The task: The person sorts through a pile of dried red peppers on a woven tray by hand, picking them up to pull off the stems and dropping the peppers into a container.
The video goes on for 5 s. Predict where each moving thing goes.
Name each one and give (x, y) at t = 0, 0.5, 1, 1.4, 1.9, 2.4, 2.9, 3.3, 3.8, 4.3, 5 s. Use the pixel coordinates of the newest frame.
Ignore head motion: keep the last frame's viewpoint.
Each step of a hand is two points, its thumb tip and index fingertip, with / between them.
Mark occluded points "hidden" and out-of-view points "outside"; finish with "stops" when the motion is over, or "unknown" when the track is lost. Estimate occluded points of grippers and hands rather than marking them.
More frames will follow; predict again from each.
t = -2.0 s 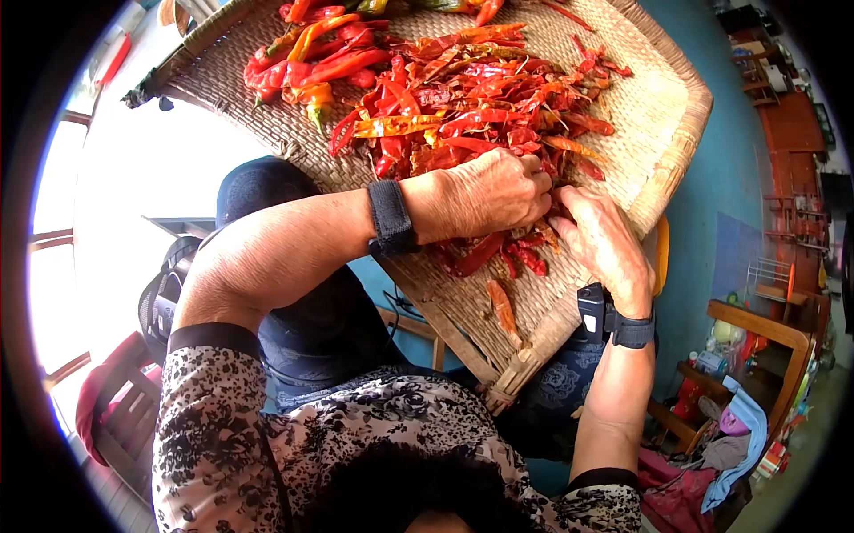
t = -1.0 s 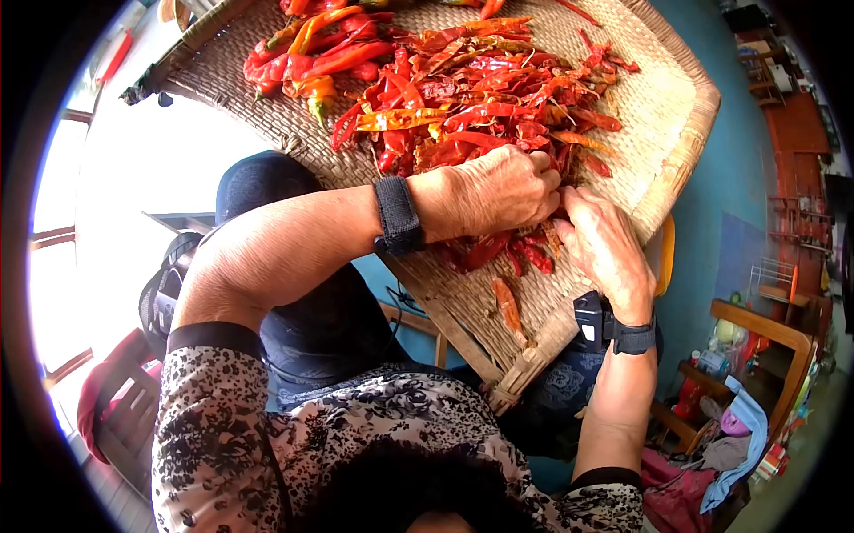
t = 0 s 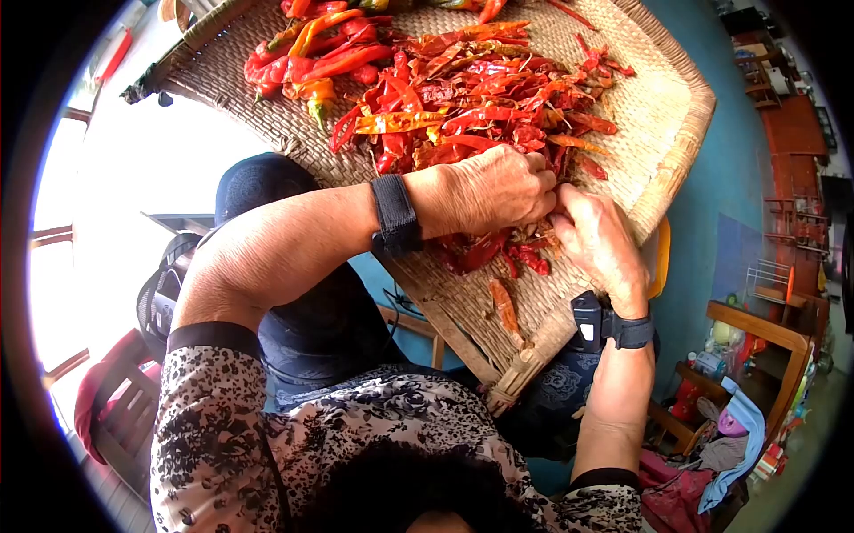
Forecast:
pale orange dried pepper: hidden (597, 194) (697, 198) hidden hidden hidden hidden hidden hidden hidden hidden
left hand: (526, 201)/(533, 191) (555, 192)/(555, 181) (531, 230)/(544, 202) (524, 209)/(536, 200) (523, 214)/(538, 192) (528, 205)/(535, 198) (526, 202)/(528, 193) (524, 201)/(535, 188) (513, 241)/(527, 231) (529, 158)/(536, 145) (524, 182)/(529, 172)
right hand: (563, 212)/(567, 205) (583, 202)/(589, 169) (708, 191)/(713, 185) (600, 189)/(608, 184) (561, 222)/(571, 210) (697, 199)/(703, 196) (589, 194)/(581, 187) (622, 189)/(631, 192) (655, 194)/(663, 185) (551, 226)/(562, 220) (555, 220)/(561, 217)

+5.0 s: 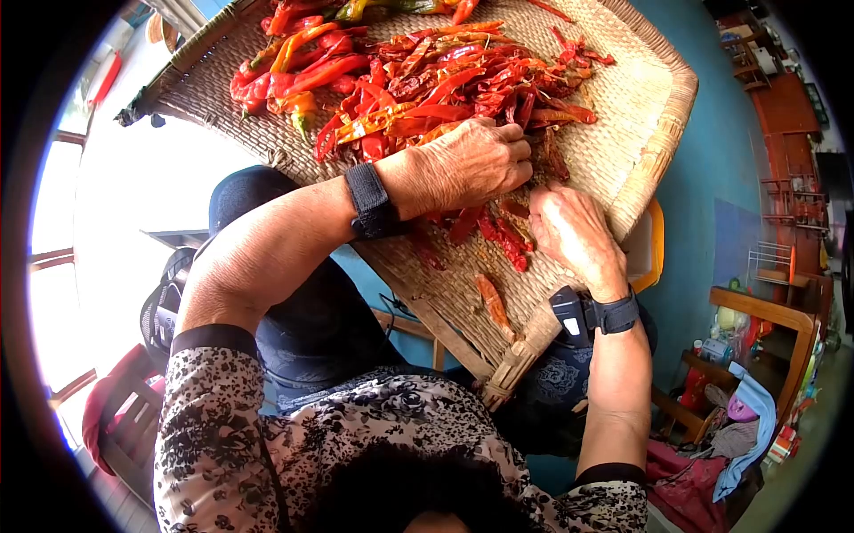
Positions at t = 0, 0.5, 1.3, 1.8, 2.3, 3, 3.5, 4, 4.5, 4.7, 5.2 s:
red-orange dried pepper: (518, 209) (680, 175) hidden hidden hidden hidden hidden hidden hidden hidden hidden
wrinkled bright red pepper: (514, 255) (514, 255) (548, 167) (706, 173) hidden hidden hidden hidden hidden hidden hidden
orange dried pepper: hidden hidden hidden hidden hidden (557, 146) (610, 174) hidden hidden hidden hidden
left hand: (504, 176)/(508, 166) (504, 225)/(503, 216) (526, 184)/(525, 168) (524, 195)/(514, 183) (496, 196)/(495, 189) (478, 193)/(483, 187) (475, 202)/(476, 191) (516, 174)/(542, 167) (522, 166)/(527, 160) (529, 157)/(526, 149) (516, 176)/(517, 166)
right hand: (538, 212)/(544, 208) (682, 193)/(688, 200) (543, 178)/(549, 157) (705, 169)/(702, 173) (579, 138)/(599, 99) (546, 161)/(559, 140) (604, 175)/(603, 167) (653, 207)/(667, 192) (523, 187)/(534, 139) (534, 172)/(545, 135) (639, 181)/(643, 173)

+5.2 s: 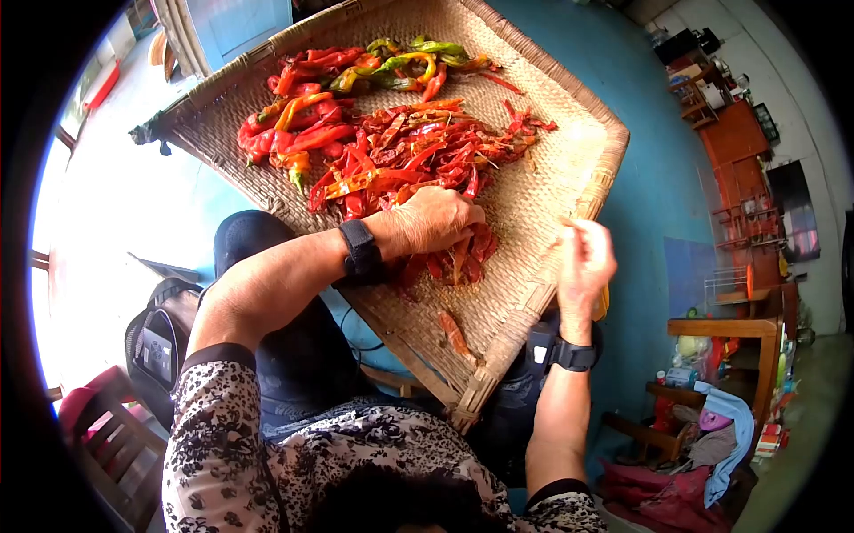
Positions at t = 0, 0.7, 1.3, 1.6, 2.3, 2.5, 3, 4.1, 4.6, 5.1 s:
dried red pepper: hidden (481, 229) (608, 224) hidden hidden hidden hidden hidden hidden hidden
yellow-orange pointed pepper: hidden hidden (496, 178) (505, 193) hidden hidden hidden hidden hidden hidden
dried red pepper: hidden hidden hidden hidden (476, 181) (485, 186) (582, 186) hidden hidden hidden
left hand: (470, 230)/(471, 222) (459, 225)/(459, 218) (487, 197)/(482, 196) (493, 210)/(492, 206) (474, 193)/(473, 190) (483, 198)/(482, 196) (475, 229)/(474, 200) (469, 227)/(481, 210) (458, 264)/(462, 249) (456, 257)/(461, 245)
right hand: (569, 224)/(572, 218) (476, 233)/(486, 224) (624, 212)/(621, 207) (539, 210)/(553, 192) (622, 233)/(632, 226) (544, 214)/(553, 196) (579, 197)/(584, 191) (563, 208)/(571, 194) (549, 218)/(554, 213) (474, 258)/(483, 244)

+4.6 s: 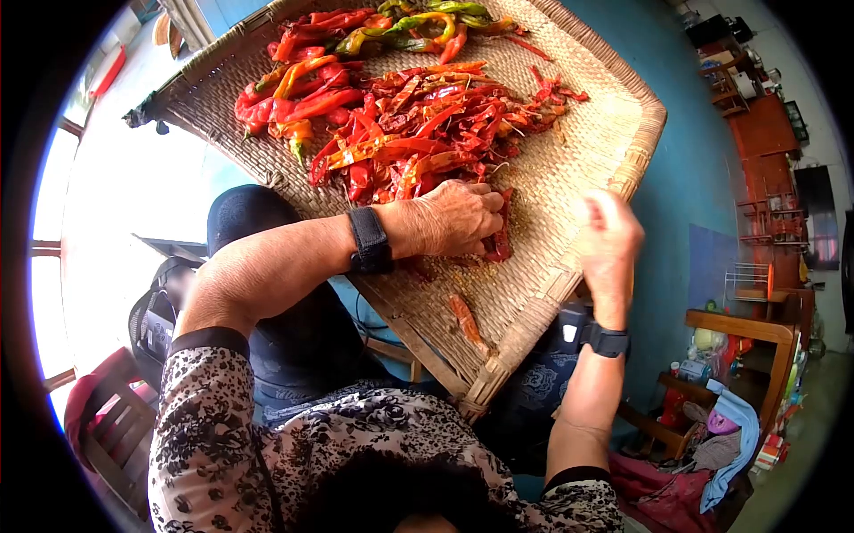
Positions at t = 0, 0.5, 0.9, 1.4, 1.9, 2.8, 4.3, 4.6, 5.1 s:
thin dried red pepper: hidden (505, 196) (503, 193) (653, 211) hidden hidden hidden hidden hidden
left hand: (475, 243)/(480, 228) (473, 235)/(479, 222) (471, 237)/(476, 220) (490, 238)/(478, 222) (490, 206)/(481, 196) (469, 192)/(473, 174) (508, 212)/(517, 206) (501, 203)/(508, 196) (510, 200)/(528, 197)
right hand: (580, 199)/(585, 194) (493, 237)/(504, 222) (509, 226)/(511, 207) (647, 228)/(657, 218) (647, 109)/(651, 100) (488, 120)/(497, 112) (552, 206)/(551, 203) (554, 192)/(556, 198) (671, 234)/(679, 230)

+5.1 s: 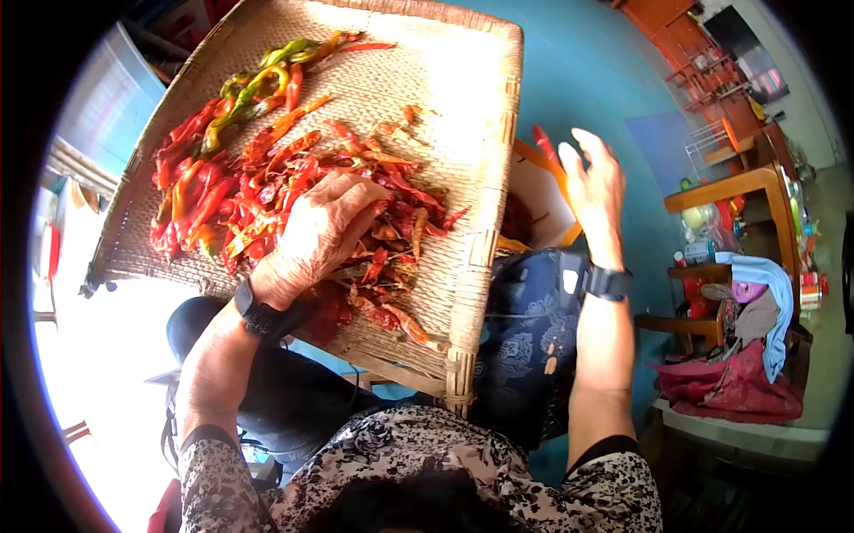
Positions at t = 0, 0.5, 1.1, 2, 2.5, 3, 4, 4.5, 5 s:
slender dried red pepper: hidden hidden hidden hidden hidden hidden (415, 129) (413, 138) (517, 99)
left hand: (370, 203)/(382, 191) (436, 80)/(446, 47) (384, 131)/(394, 109) (374, 139)/(375, 134) (336, 166)/(344, 157) (340, 170)/(346, 152) (350, 190)/(352, 170) (340, 195)/(336, 191) (346, 198)/(341, 191)
right hand: (570, 139)/(579, 131) (618, 327)/(620, 328) (572, 392)/(579, 381) (541, 267)/(535, 247) (385, 200)/(391, 186) (422, 149)/(412, 132) (554, 85)/(554, 77) (431, 130)/(418, 119) (528, 99)/(526, 90)

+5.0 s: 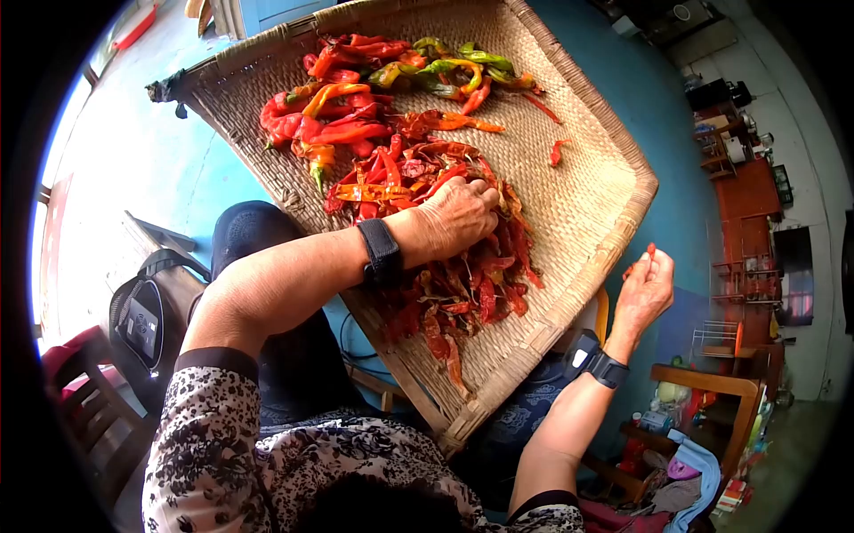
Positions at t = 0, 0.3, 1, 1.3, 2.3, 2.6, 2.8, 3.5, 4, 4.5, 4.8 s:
long dried red pepper: hidden hidden (577, 245) (632, 270) hidden hidden hidden hidden hidden hidden hidden
short curved red pepper: (556, 153) (556, 153) (556, 153) (556, 153) (556, 153) (556, 153) (556, 153) (556, 155) (545, 169) hidden hidden
left hand: (476, 231)/(475, 221) (486, 220)/(486, 210) (510, 198)/(492, 199) (512, 213)/(502, 217) (478, 295)/(491, 284) (476, 256)/(484, 247) (485, 223)/(488, 218) (464, 243)/(473, 235) (466, 233)/(470, 226) (433, 139)/(435, 112) (467, 166)/(472, 157)
right hand: (644, 256)/(647, 249) (596, 244)/(605, 234) (586, 248)/(585, 242) (639, 273)/(644, 273) (632, 266)/(642, 256) (521, 233)/(521, 198) (530, 223)/(527, 221) (562, 158)/(563, 142) (548, 189)/(546, 180) (608, 328)/(616, 318) (565, 275)/(569, 256)

